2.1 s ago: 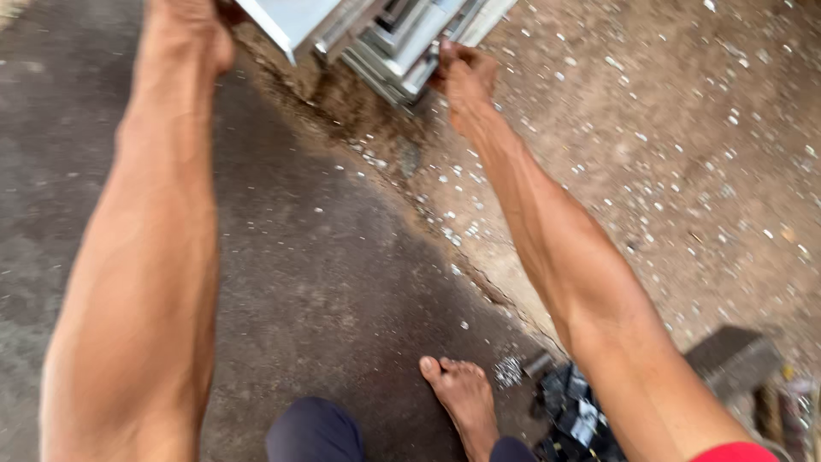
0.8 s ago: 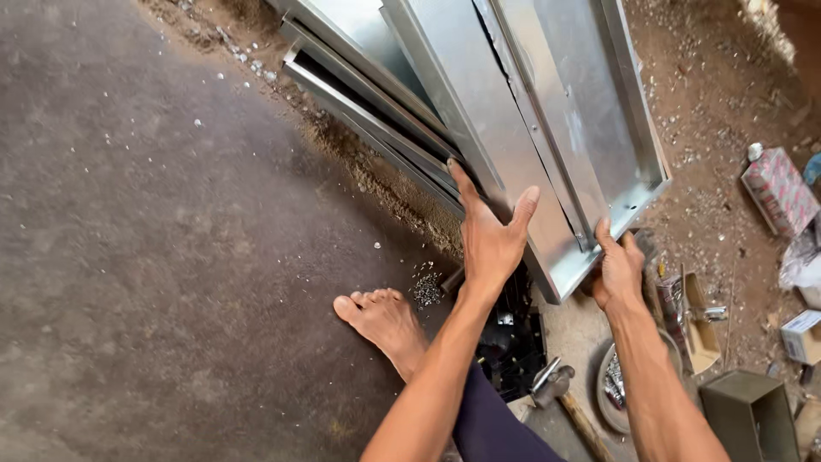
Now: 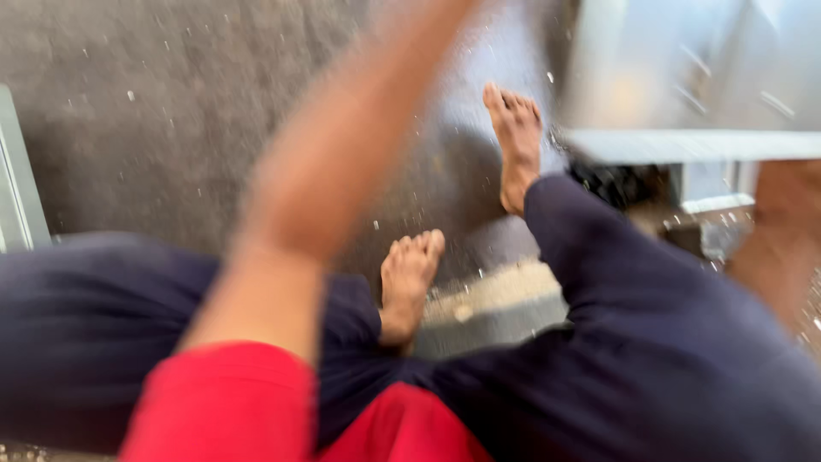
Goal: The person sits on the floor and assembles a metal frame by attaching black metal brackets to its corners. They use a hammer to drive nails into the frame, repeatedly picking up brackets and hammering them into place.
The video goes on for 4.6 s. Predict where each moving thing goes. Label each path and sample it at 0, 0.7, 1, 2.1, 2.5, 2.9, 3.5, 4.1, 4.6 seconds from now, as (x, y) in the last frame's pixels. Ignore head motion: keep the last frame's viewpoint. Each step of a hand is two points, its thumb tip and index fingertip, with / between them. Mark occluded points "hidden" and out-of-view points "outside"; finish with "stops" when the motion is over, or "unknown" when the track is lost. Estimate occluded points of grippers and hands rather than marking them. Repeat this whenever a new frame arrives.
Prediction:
shallow galvanized metal tray frame: (499, 113) (312, 113) (222, 129) (256, 123) (256, 123) (256, 123) (288, 108) stops
stack of galvanized metal trays: (699, 71) (711, 231) stops
black latch bracket with brass bolt: hidden hidden hidden (381, 123) (394, 115) (402, 93) (433, 73) (603, 111) (603, 111)
wooden-handled ball-peen hammer: (615, 363) (615, 363) (615, 363) (615, 363) (615, 363) (615, 363) (630, 361) (643, 359) (675, 444)
left hand: (647, 39)/(621, 9) (381, 163)/(361, 148) (300, 183)/(281, 183) (343, 177)/(343, 140) (371, 155)/(378, 145) (386, 153)/(385, 139) (404, 139)/(402, 125) (558, 253)/(575, 245) (646, 334)/(656, 335)
right hand: (507, 205)/(510, 182) (436, 229)/(432, 209) (531, 192)/(532, 176) (561, 185)/(563, 184) (502, 159)/(504, 156) (427, 128)/(429, 114) (430, 143)/(442, 140) (652, 374)/(664, 378) (682, 459)/(687, 461)

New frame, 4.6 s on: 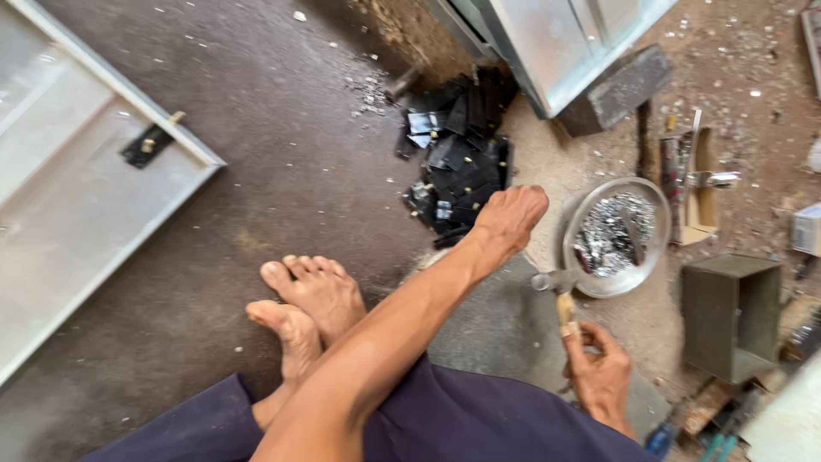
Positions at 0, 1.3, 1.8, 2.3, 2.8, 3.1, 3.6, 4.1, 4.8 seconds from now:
black latch bracket with brass bolt: (148, 145) (35, 204) (58, 187) stops
wooden-handled ball-peen hammer: (564, 308) (112, 190) (165, 146) (314, 184) (237, 167) (134, 142) (294, 193) (393, 253) (220, 183)
thin steel punch: (492, 230) (492, 230) (492, 230) (110, 143) (136, 122) (132, 131) (153, 122) (221, 172) (302, 230)
thick cylindrical steel rivet setter: (403, 82) (403, 82) (403, 82) (403, 82) (403, 82) (403, 82) (403, 82) (384, 95) (38, 160)
left hand: (512, 216)/(521, 214) (99, 194)/(89, 191) (91, 208)/(96, 216) (70, 172)/(55, 156) (107, 146)/(84, 125) (107, 151)/(101, 131) (143, 150)/(140, 142) (382, 105)/(379, 97) (109, 153)/(87, 120)
right hand: (566, 329)/(576, 322) (214, 212)/(256, 217) (250, 209)/(284, 223) (367, 239)/(384, 262) (319, 219)/(344, 240) (237, 214)/(277, 220) (356, 237)/(375, 248) (430, 299)/(443, 309) (308, 229)/(330, 249)

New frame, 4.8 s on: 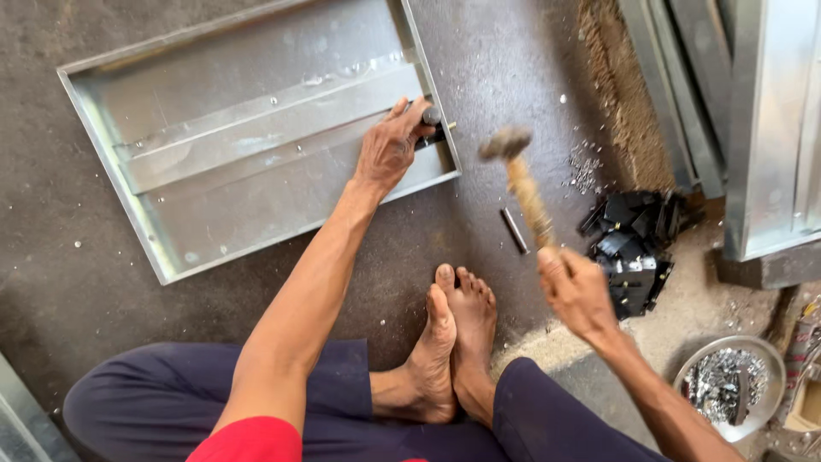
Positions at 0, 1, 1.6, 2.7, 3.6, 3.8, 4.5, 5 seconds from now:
shallow galvanized metal tray frame: (263, 132) (263, 132) (294, 129) (275, 151) (204, 197) (269, 187) (250, 172) (250, 163)
black latch bracket with brass bolt: (431, 135) (431, 135) (452, 129) (439, 126) (421, 155) (417, 161) (399, 133) (394, 130)
wooden-handled ball-peen hammer: (523, 190) (511, 212) (516, 289) (516, 289) (490, 291) (502, 304) (447, 190) (472, 179)
thick cylindrical steel rivet setter: (431, 117) (524, 181) stops
left hand: (419, 126)/(429, 100) (421, 106)/(426, 93) (431, 150)/(420, 125) (403, 191)/(387, 187) (381, 184)/(364, 172) (403, 219)/(393, 208) (396, 206)/(390, 202) (398, 206)/(391, 196)
right hand: (547, 255)/(545, 278) (531, 268)/(529, 279) (598, 204)/(610, 191) (464, 205)/(462, 192) (509, 330)/(531, 310) (524, 338)/(539, 321) (485, 252)/(487, 266) (487, 251)/(491, 268)

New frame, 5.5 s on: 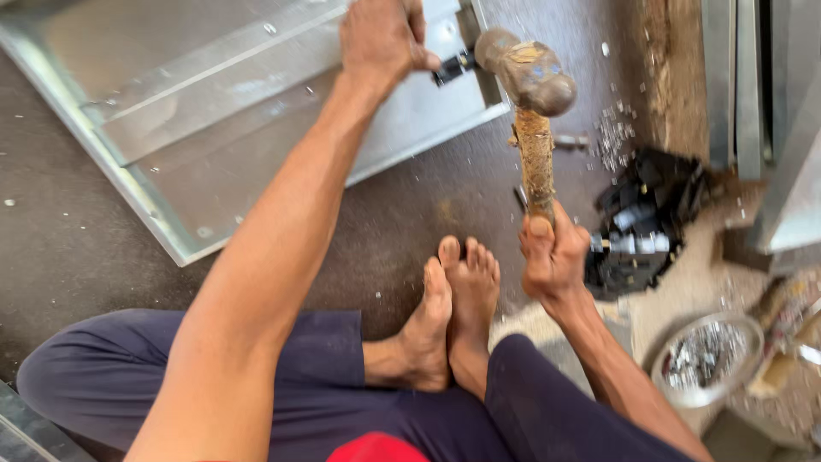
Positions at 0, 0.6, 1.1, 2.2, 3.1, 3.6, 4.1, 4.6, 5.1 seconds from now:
shallow galvanized metal tray frame: (263, 83) (259, 98) (271, 67) (335, 77) (260, 101) (239, 149) stops
black latch bracket with brass bolt: (454, 67) (447, 74) (457, 61) outside (88, 70) (78, 110) stops
black latch bracket with brass bolt: hidden hidden hidden hidden hidden hidden (376, 60) (410, 59) (400, 52)
wooden-handled ball-peen hammer: (532, 135) (489, 141) (641, 66) (557, 93) stops
left hand: (440, 66)/(414, 47) (437, 67)/(420, 30) (434, 58)/(416, 43) (479, 119)/(441, 57) (378, 207)/(357, 199) (462, 180)/(459, 160) (365, 80)/(371, 41) (405, 68)/(408, 45) (388, 67)/(382, 43)
right hand: (533, 220)/(527, 235) (524, 214)/(518, 239) (586, 198)/(564, 206) (472, 176)/(494, 130) (659, 159)/(666, 135) (553, 201)/(546, 192) (621, 134)/(626, 134) (643, 119)/(645, 121) (455, 31)/(444, 18)

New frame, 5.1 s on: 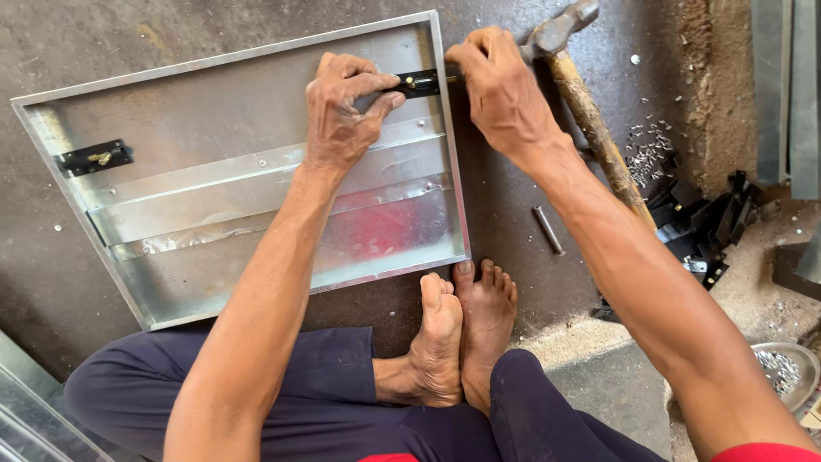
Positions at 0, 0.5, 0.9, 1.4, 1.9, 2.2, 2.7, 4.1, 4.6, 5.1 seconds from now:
shallow galvanized metal tray frame: (257, 177) (277, 172) (263, 191) stops
black latch bracket with brass bolt: (413, 85) (416, 81) (422, 82) (404, 120) (385, 111) (412, 103) stops
wooden-handled ball-peen hammer: (584, 109) (584, 109) (584, 109) (525, 125) (485, 112) (607, 115) (618, 165) (560, 188) (569, 173) outside
thin steel punch: (548, 230) (548, 230) (548, 230) (548, 230) (548, 230) (548, 230) (442, 28) (598, 264) stops
thick cylindrical steel rivet setter: (581, 158) (581, 158) (581, 158) (581, 158) (581, 158) (581, 158) (581, 158) (540, 42) (445, 29) (467, 34)
left hand: (402, 99)/(394, 78) (414, 100)/(408, 77) (422, 84)/(410, 78) (424, 100)/(409, 87) (422, 88)/(405, 92) (420, 106)/(412, 75) (450, 66)/(451, 44) (549, 78)/(515, 52) (442, 43)/(448, 3) (445, 52)/(458, 22)
right hand: (466, 63)/(455, 51) (448, 95)/(461, 95) (534, 140)/(568, 113) (535, 214)/(530, 223) (500, 187)/(512, 207) (591, 207)/(585, 235) (614, 248)/(603, 275) (573, 248)/(571, 270) (576, 247)/(583, 269) (617, 191)/(604, 204)

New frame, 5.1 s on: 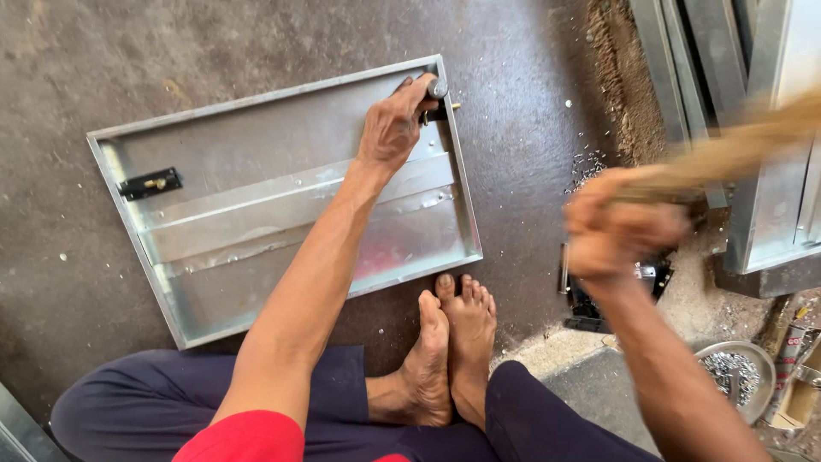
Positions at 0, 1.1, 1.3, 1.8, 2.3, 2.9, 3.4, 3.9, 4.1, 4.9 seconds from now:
shallow galvanized metal tray frame: (293, 203) (314, 217) (325, 208) (295, 215) (320, 234) (327, 241) (296, 232) (306, 212) (296, 211) (307, 214)
black latch bracket with brass bolt: (150, 184) (150, 184) (150, 184) (150, 184) (150, 184) (138, 253) (155, 219) stops
black latch bracket with brass bolt: (434, 112) (427, 130) (426, 120) (414, 123) (414, 123) (429, 106) (408, 128) (434, 122) (426, 114) (432, 127)
wooden-handled ball-peen hammer: (718, 154) (562, 286) (562, 286) (562, 286) (562, 286) (562, 286) (549, 273) (472, 193) (469, 168) (509, 142)
thick cylindrical steel rivet setter: (436, 90) (604, 170) stops
left hand: (421, 102)/(431, 79) (431, 128)/(423, 124) (419, 136)/(405, 123) (387, 301)/(370, 275) (403, 329)/(385, 298) (389, 284)/(347, 288) (386, 313)/(369, 306) (403, 108)/(381, 98) (399, 123)/(378, 110) (405, 125)/(379, 85)
right hand: (576, 196)/(567, 213) (592, 262)/(593, 255) (602, 189)/(608, 178) (597, 234)/(598, 229) (489, 301)/(491, 293) (425, 194)/(433, 177) (552, 304)/(580, 294) (503, 258)/(502, 267) (491, 240)/(497, 259) (522, 235)/(515, 256)

